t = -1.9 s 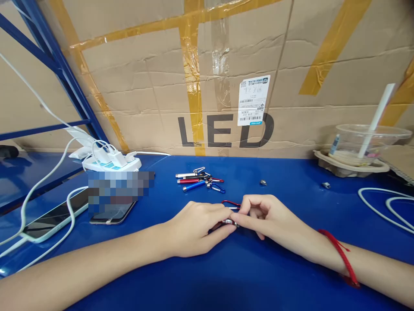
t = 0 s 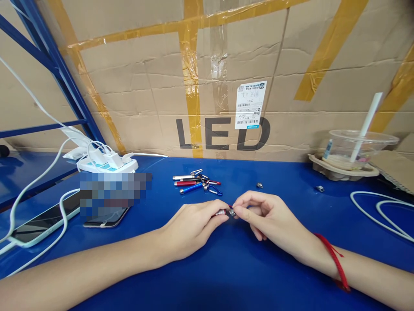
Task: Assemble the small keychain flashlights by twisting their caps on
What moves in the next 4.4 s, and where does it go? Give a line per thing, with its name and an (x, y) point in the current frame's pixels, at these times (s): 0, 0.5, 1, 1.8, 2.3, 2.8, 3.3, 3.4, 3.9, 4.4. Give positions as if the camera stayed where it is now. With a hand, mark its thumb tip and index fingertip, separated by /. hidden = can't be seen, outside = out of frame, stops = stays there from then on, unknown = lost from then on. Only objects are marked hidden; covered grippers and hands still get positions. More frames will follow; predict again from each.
small silver flashlight cap: (232, 213) (232, 208) (230, 213) (230, 214) (230, 213) (231, 215) (232, 221) (231, 221) (230, 222) (231, 219)
left hand: (226, 216)/(231, 217) (223, 210)/(229, 209) (225, 215)/(231, 212) (227, 218)/(238, 212) (225, 215)/(235, 213) (224, 216)/(234, 215) (226, 221)/(222, 225) (225, 221)/(221, 226) (224, 222)/(221, 227) (226, 221)/(228, 219)
right hand: (232, 207)/(234, 212) (236, 203)/(233, 208) (232, 211)/(231, 215) (232, 215)/(231, 217) (231, 217)/(233, 216) (232, 217)/(234, 217) (231, 226)/(238, 225) (230, 226)/(237, 225) (228, 229)/(241, 230) (229, 225)/(243, 228)

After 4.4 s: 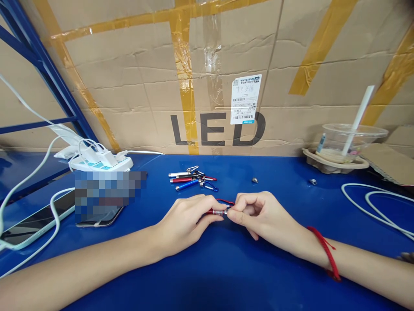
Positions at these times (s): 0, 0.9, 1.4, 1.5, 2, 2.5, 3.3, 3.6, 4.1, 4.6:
red keychain flashlight: (212, 212) (210, 205) (204, 200) (204, 200) (207, 199) (212, 209) (213, 211) (212, 211) (211, 211) (212, 218)
small silver flashlight cap: (226, 213) (223, 205) (214, 194) (214, 195) (218, 196) (225, 210) (226, 211) (224, 211) (223, 212) (226, 220)
left hand: (221, 216)/(223, 214) (218, 208)/(226, 204) (211, 198)/(214, 193) (211, 198)/(214, 193) (213, 201)/(217, 196) (220, 210)/(225, 210) (220, 214)/(226, 205) (221, 214)/(226, 209) (218, 214)/(226, 209) (221, 222)/(227, 216)
right hand: (224, 219)/(237, 223) (225, 210)/(226, 212) (224, 232)/(211, 228) (224, 233)/(210, 226) (227, 216)/(215, 193) (234, 208)/(222, 209) (231, 211)/(228, 211) (232, 214)/(230, 219) (229, 218)/(228, 218) (235, 219)/(232, 230)

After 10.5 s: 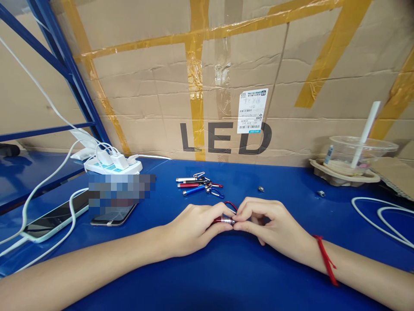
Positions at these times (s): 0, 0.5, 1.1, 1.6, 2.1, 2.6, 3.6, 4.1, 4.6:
red keychain flashlight: (220, 219) (221, 219) (221, 219) (220, 219) (221, 220) (221, 220) (221, 212) (220, 209) (216, 204)
small silver flashlight cap: (233, 222) (233, 222) (233, 222) (233, 222) (234, 222) (233, 222) (229, 250) (226, 267) (226, 267)
left hand: (231, 226)/(236, 221) (231, 224)/(237, 220) (230, 226)/(236, 221) (231, 225)/(237, 221) (230, 225)/(235, 221) (231, 224)/(238, 221) (227, 216)/(236, 211) (225, 212)/(228, 209) (223, 204)/(230, 202)
right hand: (234, 224)/(239, 228) (235, 222)/(242, 228) (234, 224)/(239, 228) (234, 223)/(241, 228) (234, 224)/(241, 229) (235, 224)/(238, 224) (239, 214)/(235, 215) (234, 214)/(229, 215) (235, 274)/(221, 247)

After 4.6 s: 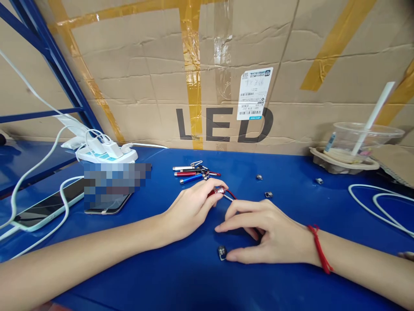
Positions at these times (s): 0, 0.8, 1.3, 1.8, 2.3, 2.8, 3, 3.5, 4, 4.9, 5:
red keychain flashlight: (213, 192) (215, 199) (213, 196) (215, 199) (216, 200) stops
small silver flashlight cap: (222, 252) (224, 250) (231, 211) (237, 193) (239, 192) (240, 192) (239, 191) (238, 188) (239, 188) (231, 200) (231, 201)
left hand: (220, 192)/(227, 189) (224, 199)/(231, 196) (222, 198)/(227, 191) (224, 201)/(229, 195) (224, 203)/(231, 198) (224, 203)/(231, 198) (224, 203)/(231, 198) (225, 203)/(232, 199) (224, 204)/(233, 200) (223, 203)/(222, 205) (223, 204)/(223, 206)
right hand: (230, 259)/(217, 234) (230, 261)/(214, 259) (226, 216)/(225, 209) (230, 199)/(232, 195) (232, 195)/(228, 192) (233, 195)/(229, 191) (233, 194)/(228, 190) (235, 190)/(229, 186) (236, 189)/(228, 185) (233, 198)/(229, 192) (233, 200)/(229, 193)

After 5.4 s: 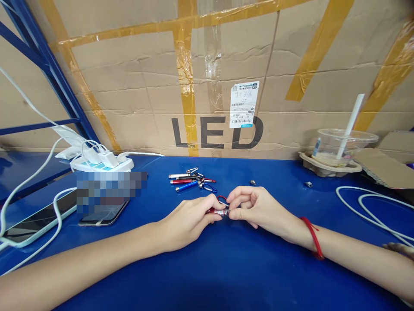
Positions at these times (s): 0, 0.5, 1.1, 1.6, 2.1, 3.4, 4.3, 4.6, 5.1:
red keychain flashlight: (213, 211) (213, 207) (215, 214) (214, 215) (206, 195) (197, 195) (201, 198) (201, 198) (204, 196)
small silver flashlight cap: (226, 213) (225, 206) (227, 216) (225, 216) (215, 192) (200, 192) (208, 197) (209, 195) (211, 193)
left hand: (219, 215)/(218, 218) (216, 209)/(226, 207) (218, 217)/(218, 221) (219, 218)/(233, 208) (211, 194)/(217, 193) (198, 194)/(205, 207) (207, 199)/(206, 205) (206, 198)/(214, 193) (207, 196)/(218, 196)
right hand: (226, 213)/(224, 204) (225, 210)/(227, 207) (224, 220)/(235, 225) (222, 217)/(232, 222) (223, 206)/(222, 200) (198, 194)/(201, 197) (202, 200)/(218, 203) (205, 193)/(215, 202) (206, 191)/(223, 205)

